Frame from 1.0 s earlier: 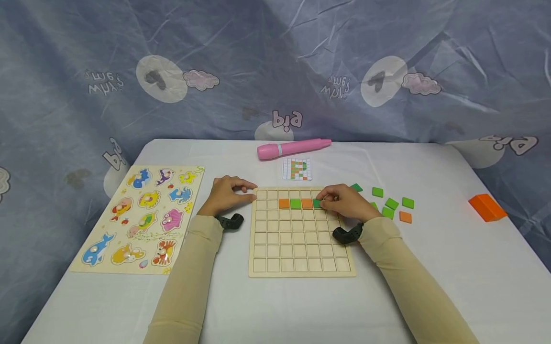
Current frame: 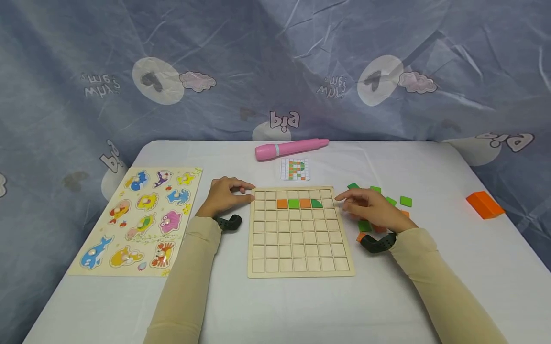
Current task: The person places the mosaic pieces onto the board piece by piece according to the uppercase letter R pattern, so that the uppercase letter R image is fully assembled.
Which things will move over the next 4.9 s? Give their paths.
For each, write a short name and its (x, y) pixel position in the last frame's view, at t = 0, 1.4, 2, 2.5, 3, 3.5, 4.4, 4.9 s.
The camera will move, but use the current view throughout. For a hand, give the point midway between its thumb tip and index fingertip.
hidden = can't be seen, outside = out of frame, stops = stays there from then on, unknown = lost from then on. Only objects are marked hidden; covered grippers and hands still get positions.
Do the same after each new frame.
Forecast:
light green square tile: (364, 226) (364, 226) (365, 224) (365, 226) (364, 226) (357, 219) (309, 212) (291, 215)
right hand: (346, 204) (379, 229) (375, 227) (377, 229) (377, 230) (368, 222) (320, 214) (302, 216)

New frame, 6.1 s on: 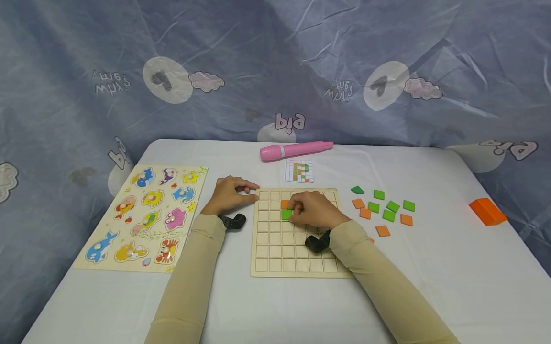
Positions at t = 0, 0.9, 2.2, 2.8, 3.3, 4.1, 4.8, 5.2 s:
right hand: (297, 217) (299, 216) (357, 222) (379, 233) (379, 234) (376, 242) (378, 243) (376, 239)

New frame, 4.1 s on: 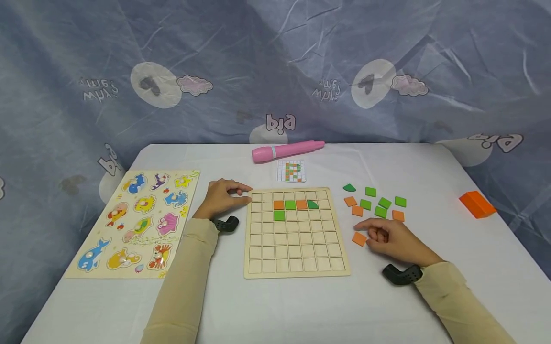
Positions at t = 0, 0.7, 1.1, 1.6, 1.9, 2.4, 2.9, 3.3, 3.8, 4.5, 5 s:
orange square tile: (359, 239) (358, 237) (355, 234) (336, 227) (323, 223) (303, 221) (288, 223) (283, 224) stops
right hand: (368, 238) (370, 240) (367, 236) (347, 230) (336, 225) (313, 223) (298, 225) (291, 225) (291, 227) (290, 228) (299, 220)

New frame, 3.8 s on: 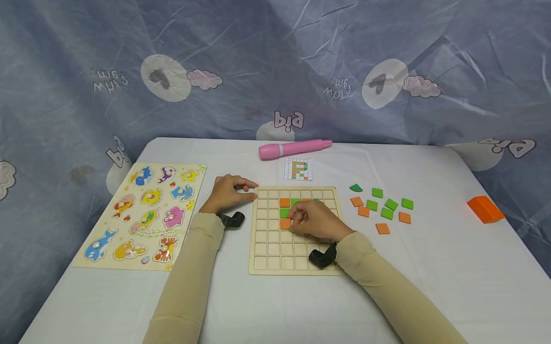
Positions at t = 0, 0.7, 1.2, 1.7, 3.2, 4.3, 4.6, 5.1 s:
right hand: (297, 226) (297, 226) (305, 218) (328, 213) (403, 185) (434, 195) (427, 199) (420, 205)

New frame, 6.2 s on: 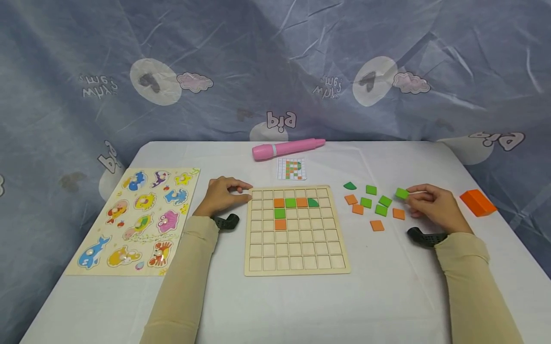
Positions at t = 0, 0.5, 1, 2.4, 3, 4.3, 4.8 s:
light green square tile: (402, 194) (386, 190) (363, 195) (307, 215) (295, 222) stops
right hand: (414, 196) (398, 192) (374, 197) (320, 217) (305, 224) (305, 224) (325, 218)

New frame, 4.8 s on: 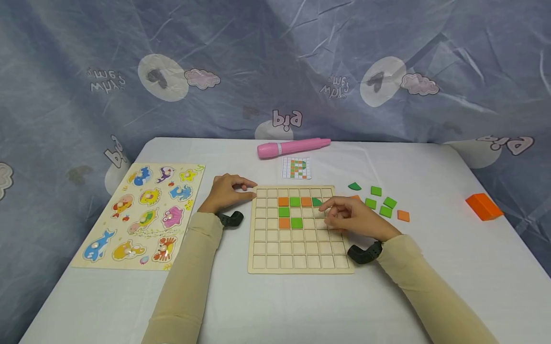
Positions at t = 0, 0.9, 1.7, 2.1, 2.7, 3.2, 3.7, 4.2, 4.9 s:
orange square tile: (381, 227) (381, 227) (381, 227) (381, 226) (381, 226) (367, 228) (346, 224) (327, 221) (310, 222)
right hand: (329, 218) (381, 219) (397, 223) (396, 227) (394, 229) (379, 230) (358, 226) (338, 223) (322, 223)

